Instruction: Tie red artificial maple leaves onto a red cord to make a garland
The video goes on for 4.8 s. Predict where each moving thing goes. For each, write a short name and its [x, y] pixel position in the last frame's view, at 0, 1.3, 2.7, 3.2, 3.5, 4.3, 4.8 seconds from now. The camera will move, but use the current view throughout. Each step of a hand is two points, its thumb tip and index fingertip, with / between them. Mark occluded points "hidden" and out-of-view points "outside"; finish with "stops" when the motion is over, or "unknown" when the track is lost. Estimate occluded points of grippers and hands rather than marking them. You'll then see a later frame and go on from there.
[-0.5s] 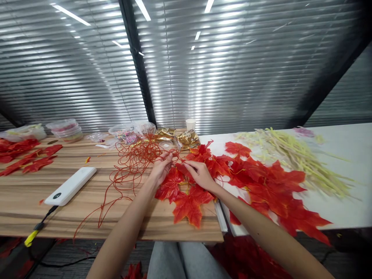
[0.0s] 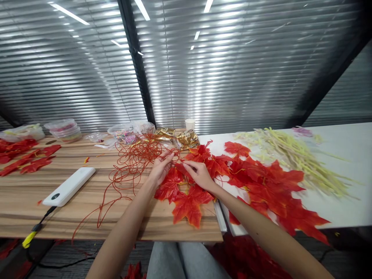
left hand: [174, 156]/[172, 152] [178, 161]/[179, 151] [179, 159]/[177, 157] [178, 160]/[178, 157] [177, 160]/[177, 157] [178, 160]/[176, 152] [180, 161]/[179, 156]
right hand: [185, 166]/[180, 164] [184, 170]/[181, 154] [185, 167]/[183, 157] [185, 168]/[182, 154] [184, 168]/[181, 156] stops

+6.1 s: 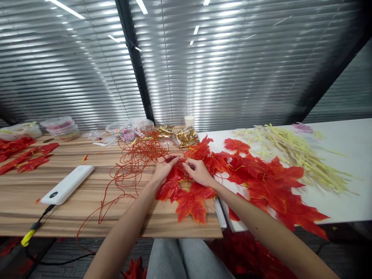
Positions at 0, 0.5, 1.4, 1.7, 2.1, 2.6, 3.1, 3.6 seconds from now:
red maple leaf garland: [239, 172] [240, 172] [241, 172] [239, 173] [239, 172] [240, 174] [242, 174] [249, 174]
tangled red cord: [137, 157] [137, 158] [137, 156] [135, 156] [133, 157] [116, 157] [121, 156] [126, 158]
right hand: [185, 165]/[189, 171] [184, 166]/[188, 172] [183, 168]/[187, 175] [182, 164]/[180, 168] [182, 167]/[179, 169] [191, 161]/[187, 160] [191, 157]/[189, 153] [215, 134]/[213, 134]

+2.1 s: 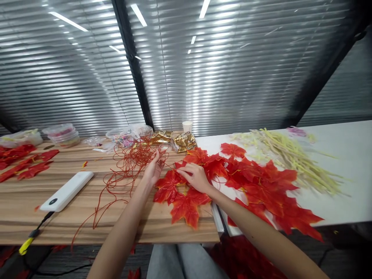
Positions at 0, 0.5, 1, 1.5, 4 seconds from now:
red maple leaf garland: [235, 176] [236, 178] [237, 177] [243, 178] hidden
tangled red cord: [133, 163] [116, 162] [121, 162] [126, 164] [126, 164]
left hand: [160, 152]/[162, 151] [130, 149]/[131, 154] [150, 153]/[151, 162] [170, 167]/[170, 162] outside
right hand: [180, 171]/[177, 174] [189, 165]/[185, 165] [188, 162]/[187, 158] [210, 139]/[208, 140] unknown

